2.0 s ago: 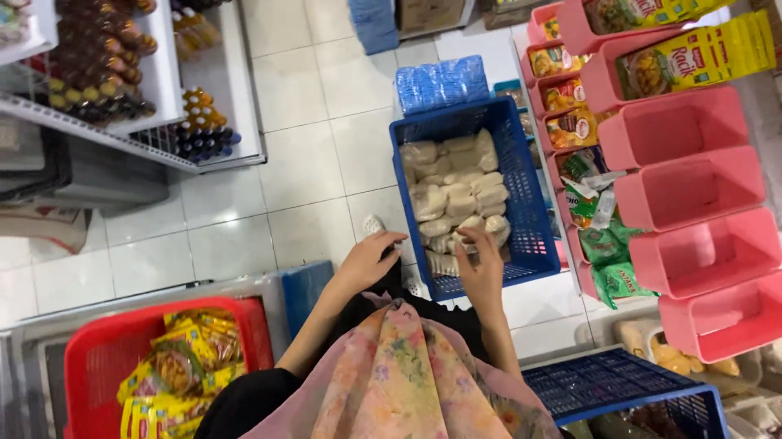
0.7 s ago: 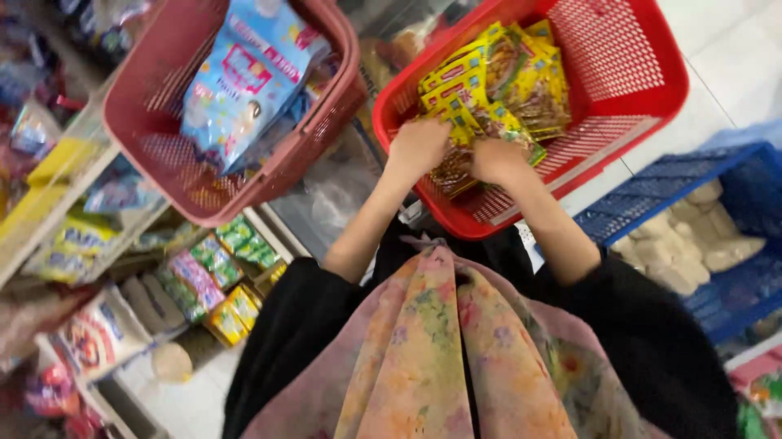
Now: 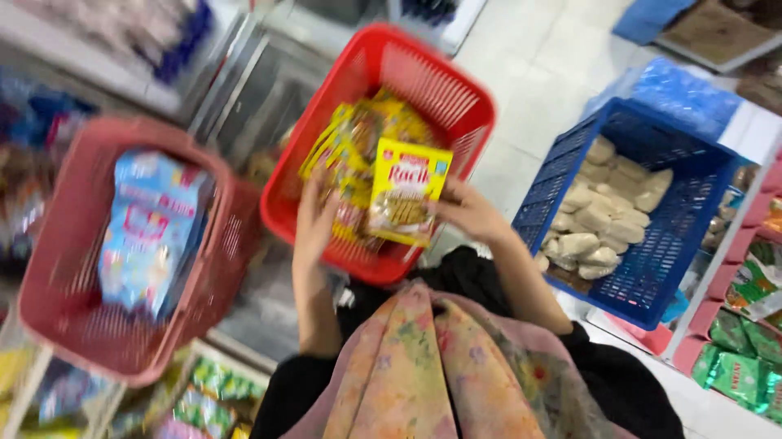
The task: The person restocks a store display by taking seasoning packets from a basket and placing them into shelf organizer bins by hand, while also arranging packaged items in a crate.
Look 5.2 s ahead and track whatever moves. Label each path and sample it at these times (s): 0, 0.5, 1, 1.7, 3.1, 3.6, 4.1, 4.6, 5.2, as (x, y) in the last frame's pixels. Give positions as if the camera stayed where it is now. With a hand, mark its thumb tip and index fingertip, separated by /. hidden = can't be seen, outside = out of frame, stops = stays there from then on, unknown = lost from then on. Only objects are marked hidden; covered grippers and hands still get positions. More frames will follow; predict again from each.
yellow Racik seasoning packet: (407, 191) (580, 166) (723, 213) (760, 208) outside outside outside stops
left hand: (336, 194)/(324, 163) (585, 174)/(578, 168) (724, 208)/(704, 206) (767, 184)/(751, 197) outside outside outside outside outside
right hand: (431, 207)/(421, 188) (575, 189)/(569, 173) (707, 233)/(720, 220) outside outside outside outside outside outside

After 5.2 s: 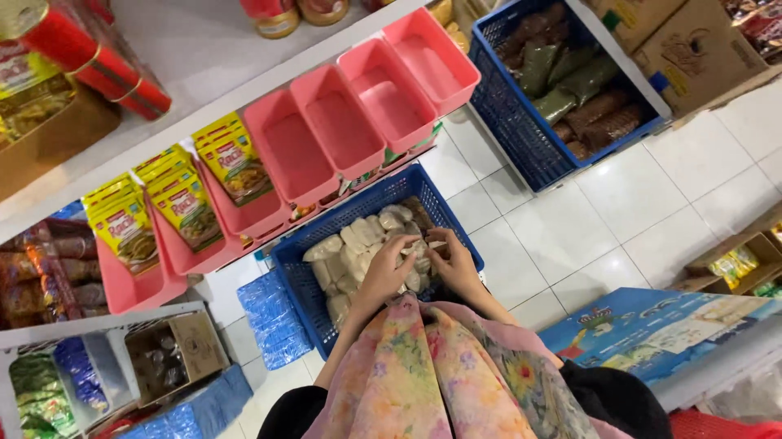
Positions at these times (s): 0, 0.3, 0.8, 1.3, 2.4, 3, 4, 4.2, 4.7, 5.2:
yellow Racik seasoning packet: hidden hidden hidden hidden hidden outside (540, 394) (511, 405) (439, 306) (290, 282)
left hand: (416, 253)/(418, 236) (446, 246)/(447, 230) (437, 235)/(426, 223) (475, 329)/(456, 321) outside outside (575, 382)/(552, 375) (537, 406)/(512, 381) (444, 321)/(432, 308) (311, 314)/(292, 310)
right hand: (428, 250)/(432, 231) (452, 243)/(453, 227) (477, 197)/(468, 189) (463, 280)/(451, 280) outside outside (557, 379)/(523, 379) (541, 384)/(498, 377) (415, 274)/(391, 271) (313, 272)/(294, 253)

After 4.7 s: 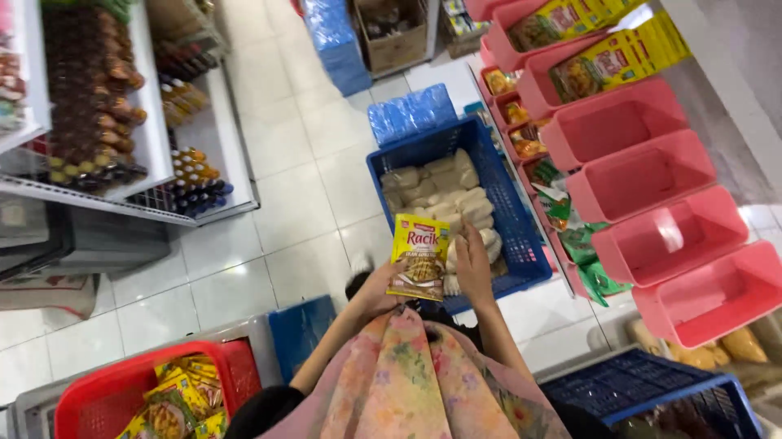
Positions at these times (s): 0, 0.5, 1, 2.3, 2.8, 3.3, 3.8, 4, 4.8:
yellow Racik seasoning packet: (419, 257) (467, 134) outside hidden hidden hidden hidden hidden hidden
left hand: (405, 259)/(417, 251) (433, 135)/(439, 119) (469, 22)/outside (417, 250)/(420, 233) (304, 350)/(302, 329) outside outside outside outside
right hand: (459, 236)/(463, 216) (475, 139)/(496, 124) outside (474, 248)/(475, 234) (343, 323)/(336, 314) outside outside outside outside

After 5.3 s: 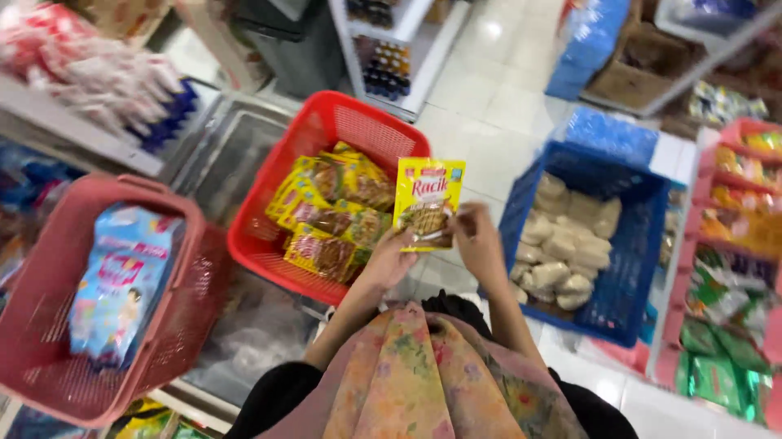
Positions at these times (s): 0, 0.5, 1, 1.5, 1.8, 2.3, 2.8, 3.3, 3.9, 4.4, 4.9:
yellow Racik seasoning packet: (428, 204) (583, 178) (630, 192) (752, 111) outside outside outside stops
yellow Racik seasoning packet: hidden hidden hidden hidden hidden hidden hidden hidden hidden (300, 247) (317, 218)
left hand: (408, 233)/(418, 228) (568, 193)/(584, 182) (614, 188)/(629, 190) (734, 91)/(739, 93) outside (703, 81)/(712, 83) (620, 47)/(625, 40) (541, 160)/(548, 152) (346, 233)/(341, 226) (304, 259)/(302, 257) (302, 258)/(279, 237)
right hand: (453, 221)/(463, 210) (554, 202)/(587, 161) (642, 188)/(677, 168) (759, 115)/(778, 114) outside outside (776, 72)/outside (599, 155)/(602, 148) (388, 193)/(381, 187) (334, 243)/(337, 218) (347, 230)/(344, 217)

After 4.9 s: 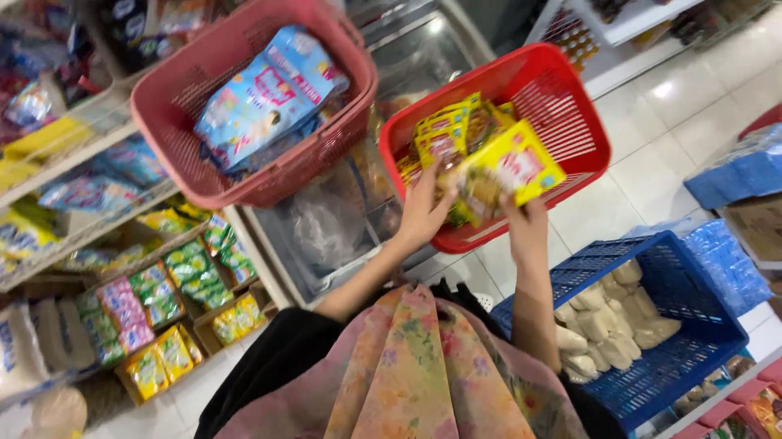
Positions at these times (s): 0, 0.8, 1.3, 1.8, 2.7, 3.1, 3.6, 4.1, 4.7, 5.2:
yellow Racik seasoning packet: (503, 171) (688, 236) outside outside outside outside outside outside hidden hidden
yellow Racik seasoning packet: hidden hidden hidden hidden hidden hidden hidden hidden (485, 136) (453, 147)
left hand: (454, 193)/(444, 162) (670, 250)/(682, 229) outside outside outside outside outside (720, 217)/(735, 208) (539, 181)/(546, 168) (452, 191)/(449, 186)
right hand: (503, 196)/(506, 182) (736, 272)/(749, 269) outside outside outside outside outside (769, 272)/(778, 262) (583, 223)/(583, 210) (465, 170)/(468, 162)

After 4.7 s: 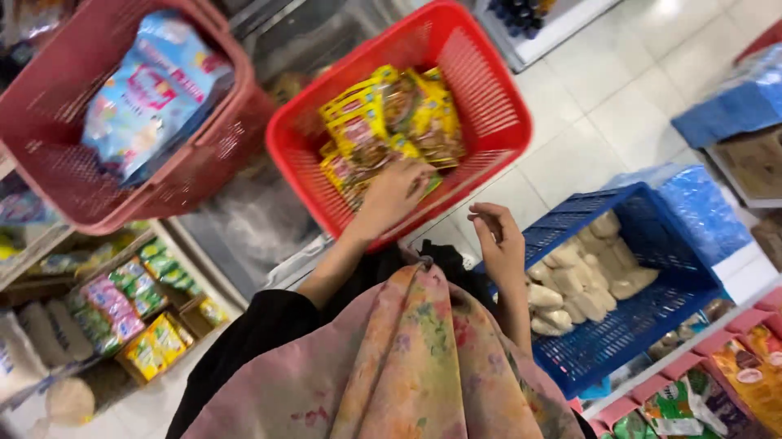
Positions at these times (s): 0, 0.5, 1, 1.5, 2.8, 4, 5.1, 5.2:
yellow Racik seasoning packet: (360, 137) (353, 139) (385, 135) (501, 222) outside outside hidden hidden
left hand: (425, 180)/(432, 165) (357, 188)/(353, 182) (356, 171)/(329, 128) (469, 239)/(479, 209) (760, 280)/outside outside (636, 208)/(659, 193) (599, 203)/(620, 188)
right hand: (477, 221)/(477, 206) (377, 159)/(380, 150) (402, 179)/(402, 166) (525, 203)/(541, 194) (764, 318)/outside outside (688, 274)/(704, 258) (648, 244)/(658, 226)

